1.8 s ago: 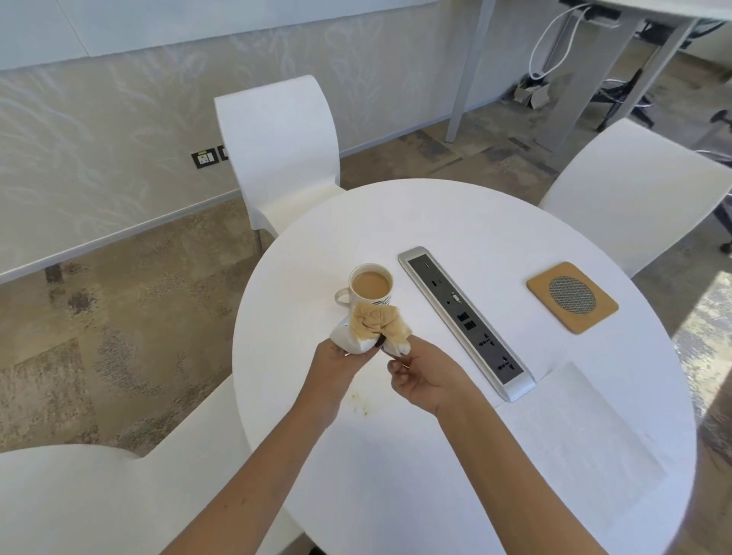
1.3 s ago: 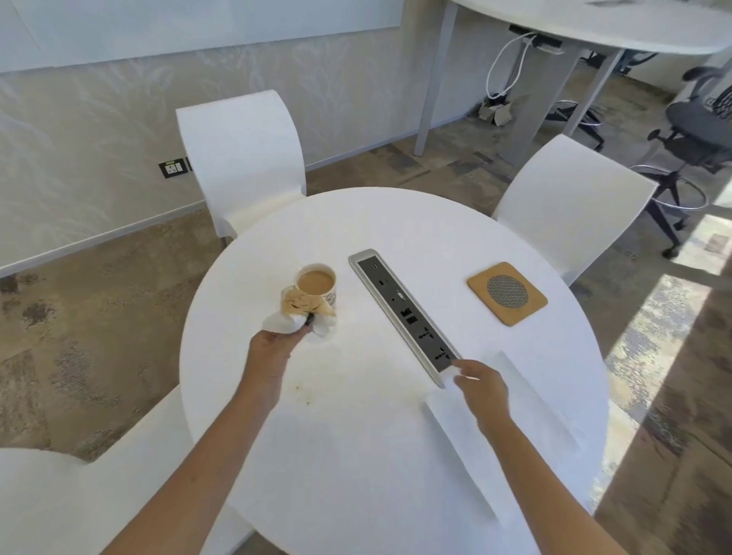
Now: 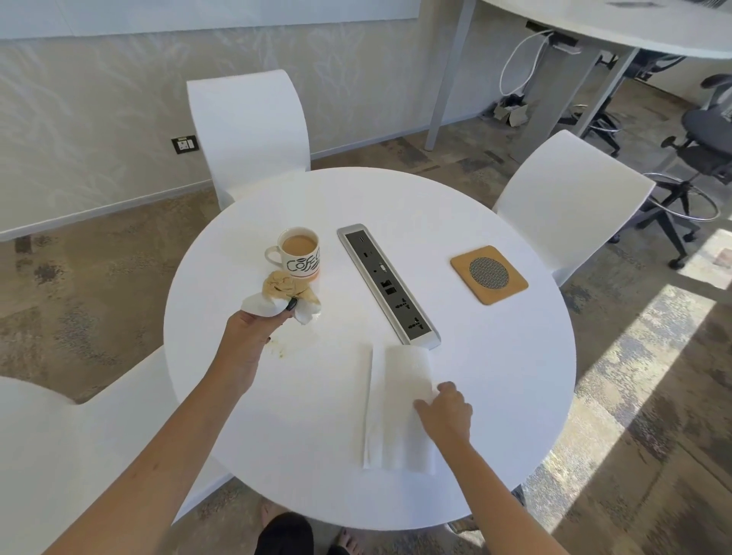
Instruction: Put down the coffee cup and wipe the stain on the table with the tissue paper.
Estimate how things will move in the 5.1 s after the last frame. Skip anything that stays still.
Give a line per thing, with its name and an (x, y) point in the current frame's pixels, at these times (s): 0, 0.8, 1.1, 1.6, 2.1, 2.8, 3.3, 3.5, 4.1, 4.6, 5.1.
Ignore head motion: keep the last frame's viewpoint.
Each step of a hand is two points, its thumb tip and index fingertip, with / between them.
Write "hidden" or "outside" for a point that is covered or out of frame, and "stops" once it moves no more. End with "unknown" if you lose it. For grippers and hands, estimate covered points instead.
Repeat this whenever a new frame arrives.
crumpled coffee-soaked tissue: (285, 298) (200, 309) stops
white tissue sheet: (399, 407) (325, 289) (311, 291) (265, 294) (315, 305) (328, 323) (322, 319) (259, 334) (335, 320) (259, 357) (278, 306)
left hand: (289, 311)/(289, 305) (209, 313)/(220, 317) (208, 312)/(210, 314) (203, 308)/(202, 312) (204, 311)/(207, 311) (213, 317)/(211, 312) (208, 314)/(206, 314) (206, 315)/(199, 317) (209, 316)/(204, 315) (209, 313)/(214, 311) (206, 311)/(211, 308)
right hand: (421, 406)/(436, 394) (356, 327)/(347, 285) (331, 317)/(324, 288) (279, 319)/(261, 297) (328, 333)/(309, 305) (340, 354)/(322, 325) (333, 342)/(328, 304) (275, 357)/(259, 327) (354, 345)/(337, 311) (275, 373)/(262, 361) (290, 316)/(279, 289)

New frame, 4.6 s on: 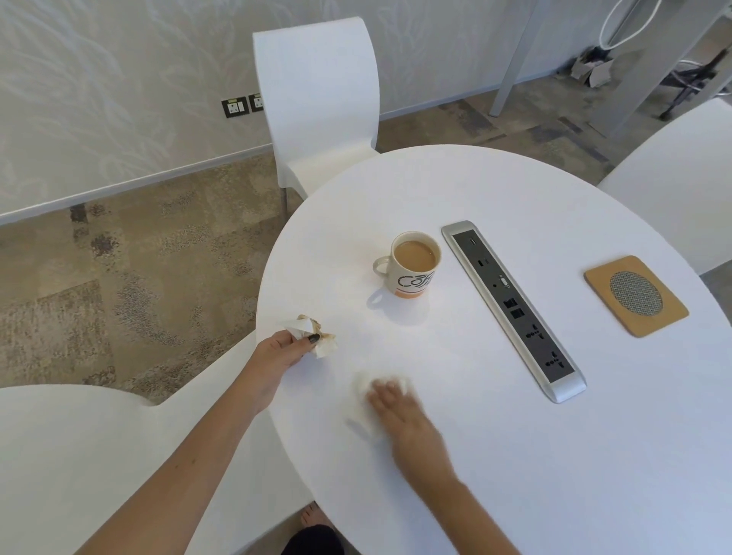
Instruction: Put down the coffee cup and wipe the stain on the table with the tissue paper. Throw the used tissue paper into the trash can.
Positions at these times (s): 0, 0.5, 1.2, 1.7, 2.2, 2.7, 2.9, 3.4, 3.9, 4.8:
crumpled coffee-soaked tissue: (311, 333) (308, 332) (304, 327) (298, 325) (311, 334) (318, 346) (321, 346) (374, 362) (541, 362) hidden
white tissue sheet: (377, 402) (392, 333) (460, 319) (338, 363) (447, 361) (431, 398) (492, 385) (459, 429) (624, 398) (724, 408)
left hand: (313, 340)/(317, 335) (311, 338)/(315, 332) (307, 335)/(314, 328) (301, 333)/(308, 332) (315, 341)/(318, 336) (322, 349)/(322, 345) (327, 353)/(327, 343) (383, 374)/(372, 388) (546, 390)/(538, 396) (652, 378)/(668, 358)
right hand: (396, 422)/(375, 401) (398, 340)/(384, 305) (463, 334)/(454, 301) (337, 384)/(331, 363) (433, 380)/(429, 351) (437, 422)/(423, 399) (500, 407)/(478, 377) (463, 429)/(450, 392) (609, 401)/(576, 372) (726, 413)/outside

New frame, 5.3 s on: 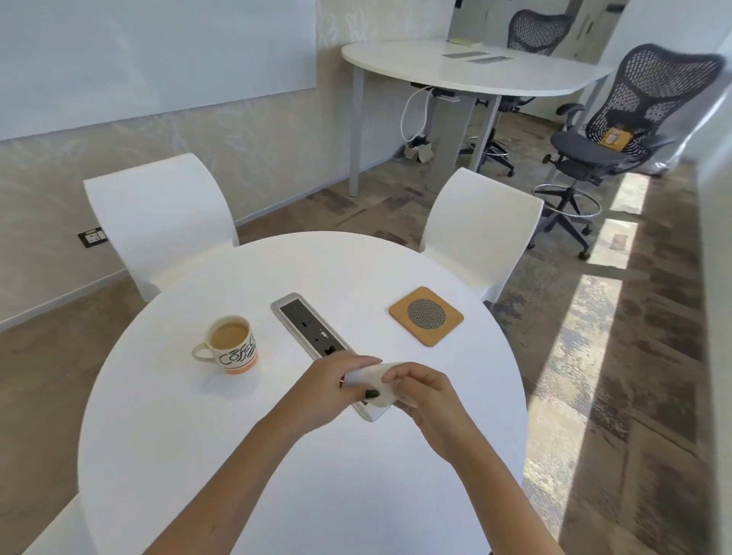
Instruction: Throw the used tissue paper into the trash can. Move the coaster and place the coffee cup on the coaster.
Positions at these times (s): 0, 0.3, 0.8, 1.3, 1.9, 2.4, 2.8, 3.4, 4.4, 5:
white tissue sheet: (375, 381) (386, 371) (400, 378) (497, 414) (573, 485) (565, 484) (498, 494) hidden hidden hidden
left hand: (375, 388)/(388, 369) (364, 377)/(357, 390) (421, 387)/(409, 385) (495, 415)/(493, 415) (565, 486)/(567, 496) (514, 464)/(496, 433) (508, 440)/(496, 405) (503, 441)/(492, 408) (467, 466)/(465, 442) (422, 387)/(416, 363)
right hand: (393, 386)/(381, 382) (394, 379)/(396, 362) (410, 406)/(408, 404) (497, 445)/(498, 392) (587, 499)/(595, 495) (569, 496)/(567, 474) (504, 513)/(494, 494) (507, 515)/(501, 496) (518, 448)/(503, 439) (481, 387)/(469, 380)

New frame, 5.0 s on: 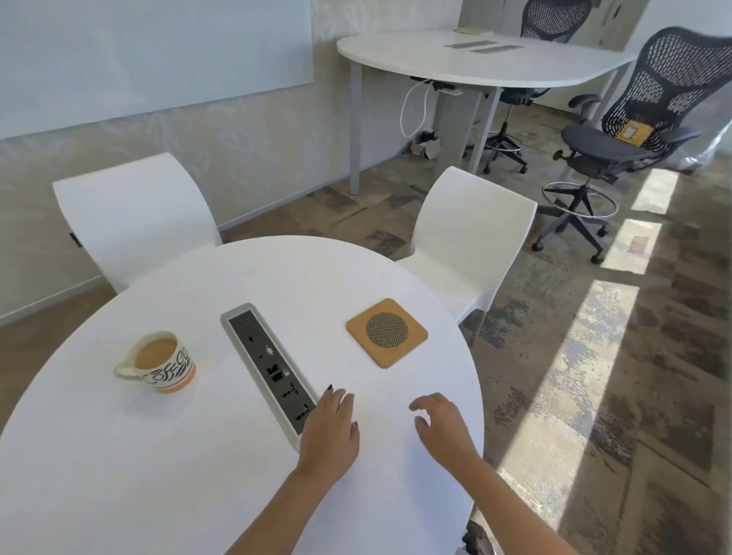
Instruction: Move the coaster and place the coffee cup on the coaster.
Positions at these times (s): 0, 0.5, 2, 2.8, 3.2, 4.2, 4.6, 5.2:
square wooden coaster with mesh centre: (387, 331) (386, 332) (258, 367) (174, 454) (176, 458) (183, 462) stops
white and orange coffee mug: (162, 362) (162, 362) (162, 362) (162, 362) (162, 362) (164, 358) (166, 359) (149, 382)
left hand: (352, 415)/(351, 387) (379, 369)/(368, 344) (219, 420)/(221, 415) (111, 521)/(109, 523) (103, 525)/(107, 528) (114, 372)/(128, 366) (102, 378)/(121, 373) (82, 409)/(104, 401)
right hand: (422, 415)/(410, 406) (420, 332)/(415, 324) (293, 367)/(295, 362) (199, 450)/(200, 447) (204, 449)/(207, 448) (141, 384)/(156, 322) (144, 377)/(152, 332) (123, 406)/(131, 354)

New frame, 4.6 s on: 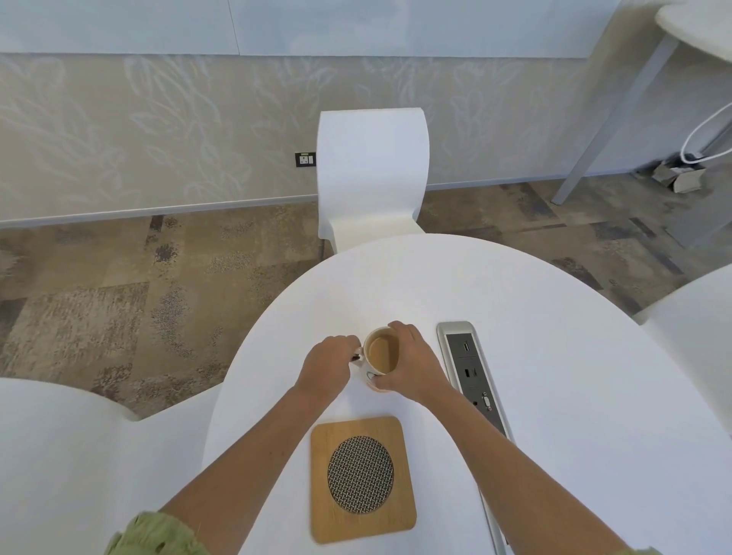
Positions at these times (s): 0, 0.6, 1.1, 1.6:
white and orange coffee mug: (383, 357) (372, 383) (357, 447) (356, 458)
left hand: (334, 357)/(348, 358) (318, 391)/(335, 391) (303, 462)/(315, 470) (299, 479)/(315, 484)
right hand: (370, 378)/(388, 328) (357, 417)/(376, 357) (339, 498)/(359, 428) (340, 511)/(359, 438)

